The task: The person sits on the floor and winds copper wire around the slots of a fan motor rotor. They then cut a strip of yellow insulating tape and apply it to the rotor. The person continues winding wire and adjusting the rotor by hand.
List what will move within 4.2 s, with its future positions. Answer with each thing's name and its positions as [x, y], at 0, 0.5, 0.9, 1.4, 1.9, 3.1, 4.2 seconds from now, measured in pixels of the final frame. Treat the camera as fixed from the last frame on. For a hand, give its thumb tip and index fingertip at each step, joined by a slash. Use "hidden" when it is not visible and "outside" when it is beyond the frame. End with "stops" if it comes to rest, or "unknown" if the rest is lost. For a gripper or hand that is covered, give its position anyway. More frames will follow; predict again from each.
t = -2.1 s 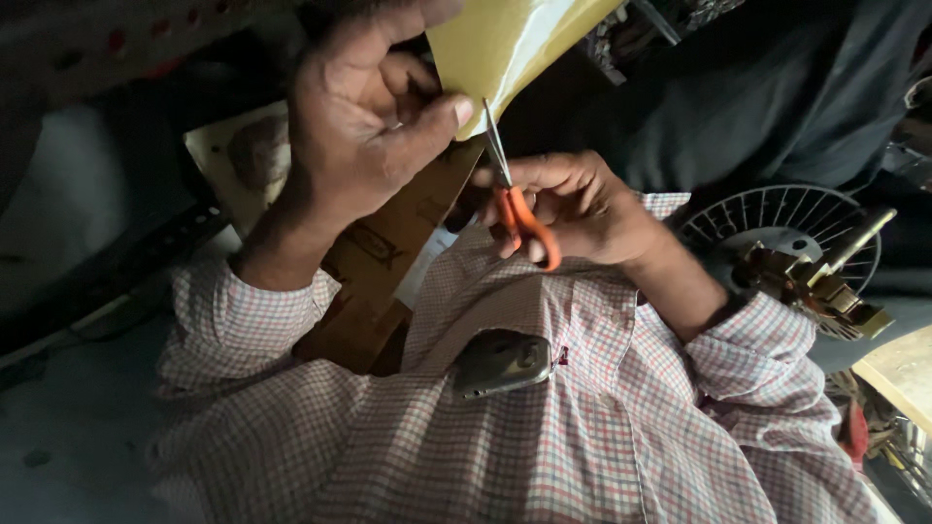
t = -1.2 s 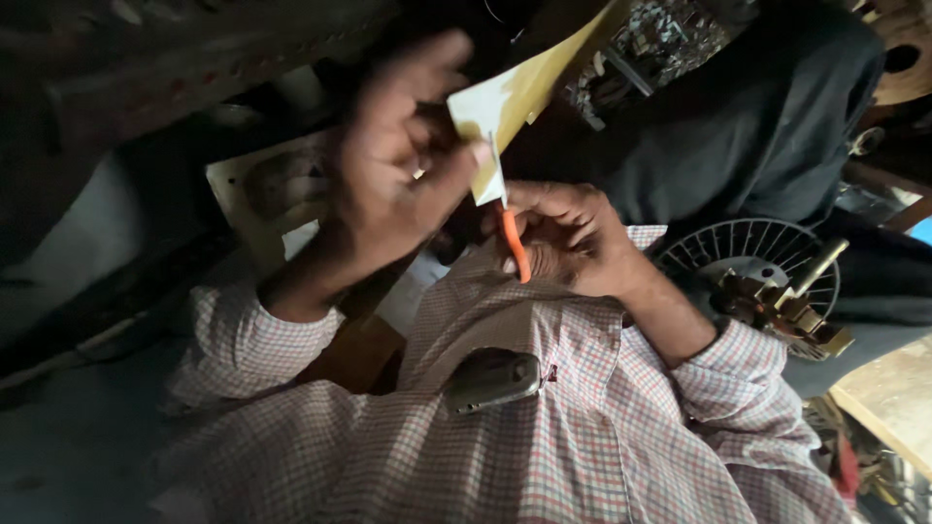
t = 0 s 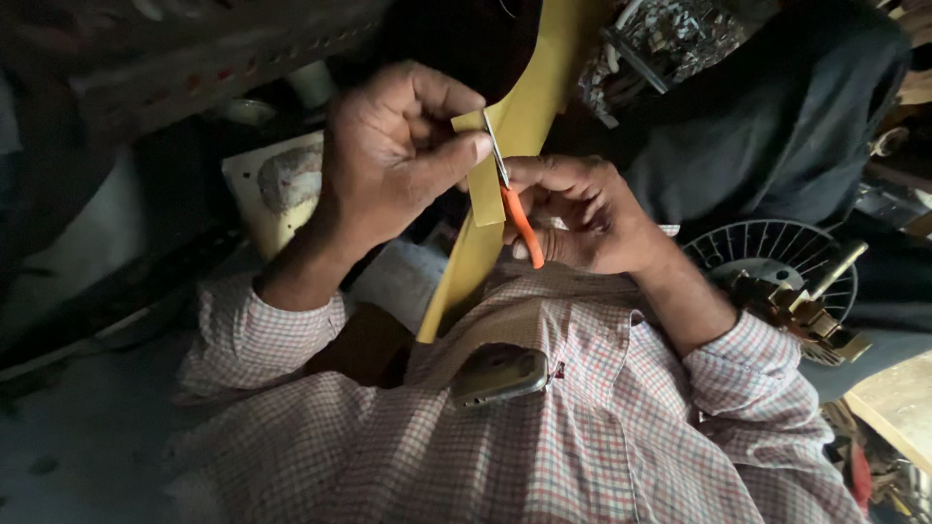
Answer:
orange-handled scissors: [510, 196] [504, 191] [493, 205] [523, 226] [554, 221] [555, 182] [415, 184]
large yellow insulation sheet: [524, 116] [521, 115] [499, 129] [523, 121] [524, 176] [483, 174] [418, 200]
yellow insulation strip: [481, 172] [474, 171] [456, 156] [434, 120] [456, 86] [434, 79] hidden
left hand: [480, 135]/[469, 108] [472, 132]/[459, 95] [504, 154]/[507, 133] [472, 107]/[450, 138] [495, 85]/[472, 102] [477, 72]/[466, 82] [366, 118]/[369, 121]
right hand: [527, 250]/[503, 174] [517, 243]/[493, 163] [493, 242]/[475, 194] [539, 278]/[502, 195] [590, 248]/[537, 201] [573, 223]/[536, 170] [428, 212]/[402, 167]

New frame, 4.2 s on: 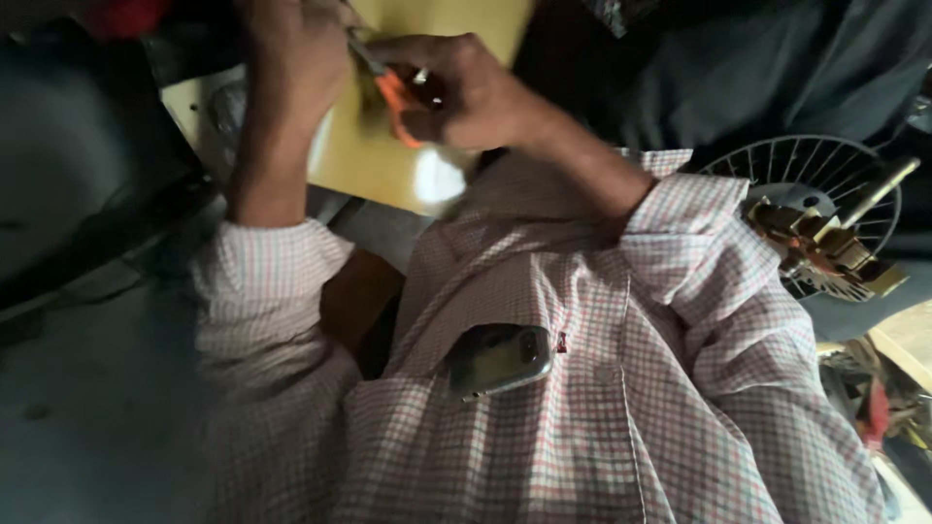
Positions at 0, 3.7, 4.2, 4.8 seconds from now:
orange-handled scissors: [389, 84] [463, 59] stops
large yellow insulation sheet: [400, 109] [437, 112] stops
left hand: outside/[336, 3] outside/[395, 7] unknown
right hand: [405, 121]/[372, 62] [482, 89]/[441, 47] [485, 105]/[445, 45] [483, 102]/[447, 44]

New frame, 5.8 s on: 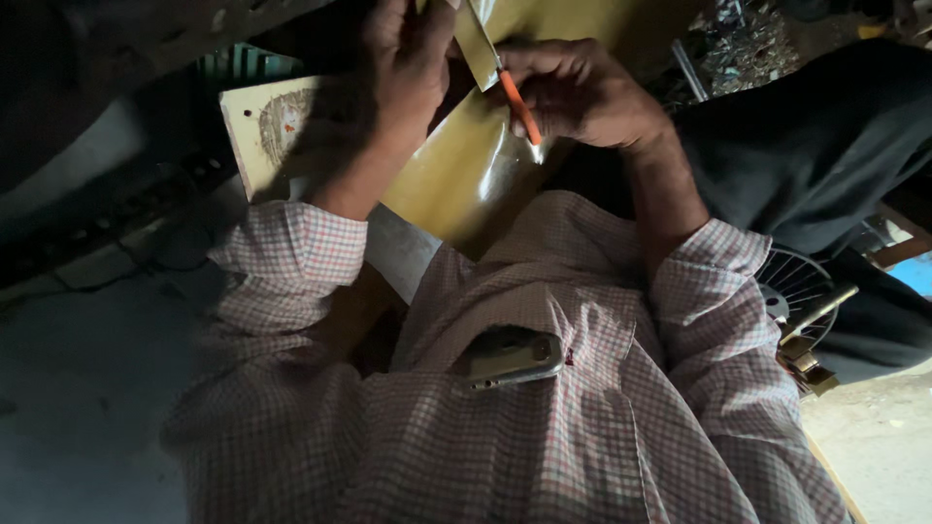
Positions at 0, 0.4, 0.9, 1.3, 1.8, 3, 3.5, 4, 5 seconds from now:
orange-handled scissors: [505, 80] [500, 82] [498, 71] [513, 57] hidden [650, 285] stops
large yellow insulation sheet: [473, 138] [485, 139] [495, 134] [910, 125] stops
yellow insulation strip: hidden hidden hidden hidden hidden [767, 261] [781, 283] [783, 300] [812, 177]
yellow insulation strip: [473, 47] [470, 46] [470, 47] [490, 29] [556, 99] [826, 285] [864, 265] [863, 275] [867, 276]
fan motor rotor with shaft: [804, 361] [804, 361] [804, 361] [804, 361] [804, 361] [804, 361] [821, 254] [840, 268] [815, 278]
left hand: [454, 0]/[450, 11] [451, 5]/[447, 14] [456, 12]/[452, 17] outside [537, 82]/[528, 75] [782, 268]/[798, 259] [778, 300]/[827, 280] [789, 275]/[847, 282] [810, 190]/[821, 177]
right hand: [524, 132]/[493, 59] [521, 136]/[490, 64] [521, 123]/[490, 56] [536, 85]/[522, 27] [689, 289]/[693, 254] [767, 304]/[781, 299] [781, 294]/[839, 293] [775, 291]/[839, 303] [765, 289]/[807, 276]

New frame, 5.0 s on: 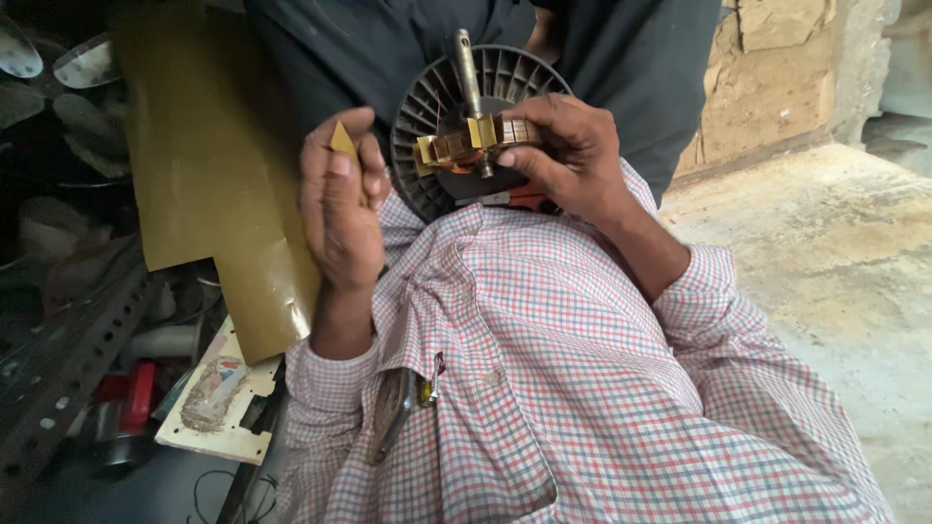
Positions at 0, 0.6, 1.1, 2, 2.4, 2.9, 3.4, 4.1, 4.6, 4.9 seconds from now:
yellow insulation strip: [342, 143] [480, 181] [508, 143] [460, 162] hidden hidden hidden hidden hidden hidden
fan motor rotor with shaft: [478, 140] [458, 128] [458, 128] [478, 145] [518, 159] [540, 171] [541, 175] [483, 152] [472, 142] [475, 144]
left hand: [347, 159]/[359, 112] [464, 177]/[449, 155] [487, 167]/[479, 152] [481, 154]/[449, 118] [532, 160]/[541, 142] [546, 156]/[532, 148] [547, 160]/[536, 158] [501, 169]/[494, 60] [503, 153]/[506, 122] [510, 150]/[500, 144]
right hand: [500, 165]/[503, 111] [509, 185]/[521, 134] [529, 162]/[531, 145] [505, 169]/[535, 82] [524, 170]/[541, 79] [541, 174]/[560, 89] [541, 178]/[557, 90] [513, 165]/[529, 114] [514, 157]/[521, 126] [516, 145]/[520, 125]

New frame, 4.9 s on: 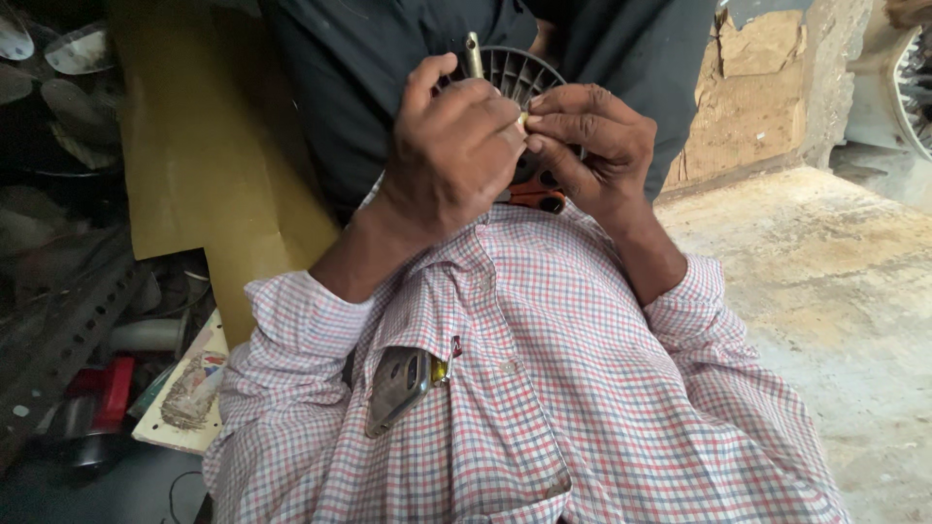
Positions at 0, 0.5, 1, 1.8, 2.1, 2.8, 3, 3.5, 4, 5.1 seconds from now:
yellow insulation strip: hidden [469, 125] [469, 125] [469, 125] [469, 125] [469, 125] [469, 125] [480, 124] [492, 122] hidden
fan motor rotor with shaft: [498, 125] [482, 127] [506, 135] [535, 134] [541, 133] [544, 131] [506, 129] [500, 117] [504, 124] [510, 124]
left hand: [525, 139]/[516, 132] [469, 153]/[434, 73] [491, 108]/[494, 75] [527, 143]/[500, 137] [533, 132]/[510, 136] [539, 148]/[558, 115] [505, 158]/[496, 67] [506, 145]/[504, 115] [506, 153]/[486, 122] [494, 151]/[506, 129]
right hand: [530, 135]/[535, 116] [530, 142]/[532, 112] [508, 160]/[508, 115] [522, 163]/[521, 119] [527, 163]/[526, 121] [530, 160]/[524, 111] [513, 161]/[520, 102] [519, 155]/[522, 118] [532, 149]/[556, 105] [542, 142]/[545, 120]

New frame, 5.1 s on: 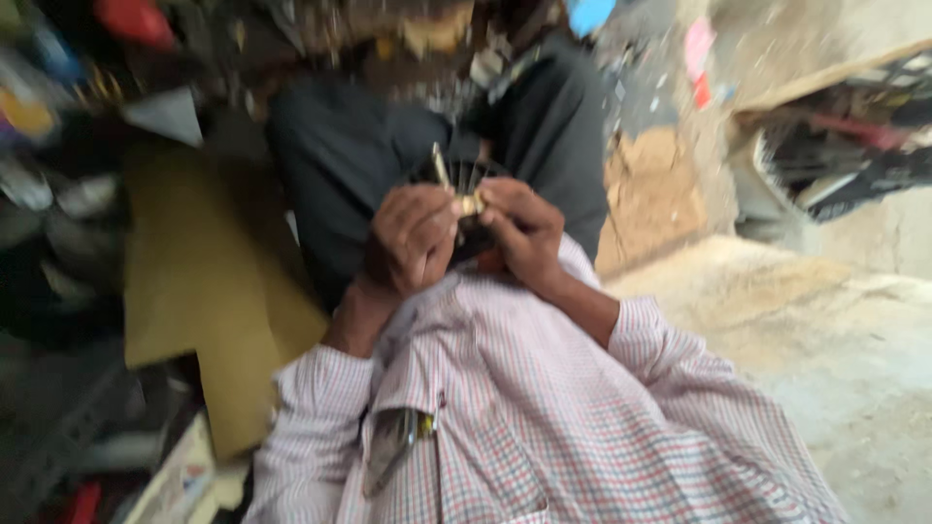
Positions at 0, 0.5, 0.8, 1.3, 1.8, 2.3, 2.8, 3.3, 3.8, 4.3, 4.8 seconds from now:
fan motor rotor with shaft: [460, 204] [454, 232] [446, 233] [453, 229] [440, 252] [448, 236] [448, 236] [437, 221] [434, 218] [439, 208] [436, 216]
thin copper wire: hidden hidden hidden hidden hidden [407, 199] [408, 187] [418, 170] [438, 191] [478, 252] [482, 236]
left hand: [450, 222]/[455, 204] [335, 206]/[316, 179] [428, 262]/[399, 211] [430, 249]/[414, 200] [448, 274]/[445, 261] [401, 135]/[405, 135] [362, 138]/[359, 149] [414, 181]/[404, 179] [424, 182]/[418, 175] [446, 220]/[444, 204] [406, 213]/[382, 192]
right hand: [488, 215]/[487, 198] [412, 211]/[386, 208] [431, 209]/[433, 204] [404, 217]/[403, 203] [415, 259]/[418, 237] [453, 137]/[423, 108] [434, 182]/[433, 179] [443, 153]/[446, 146] [459, 189]/[462, 185] [494, 264]/[480, 246] [512, 254]/[511, 244]

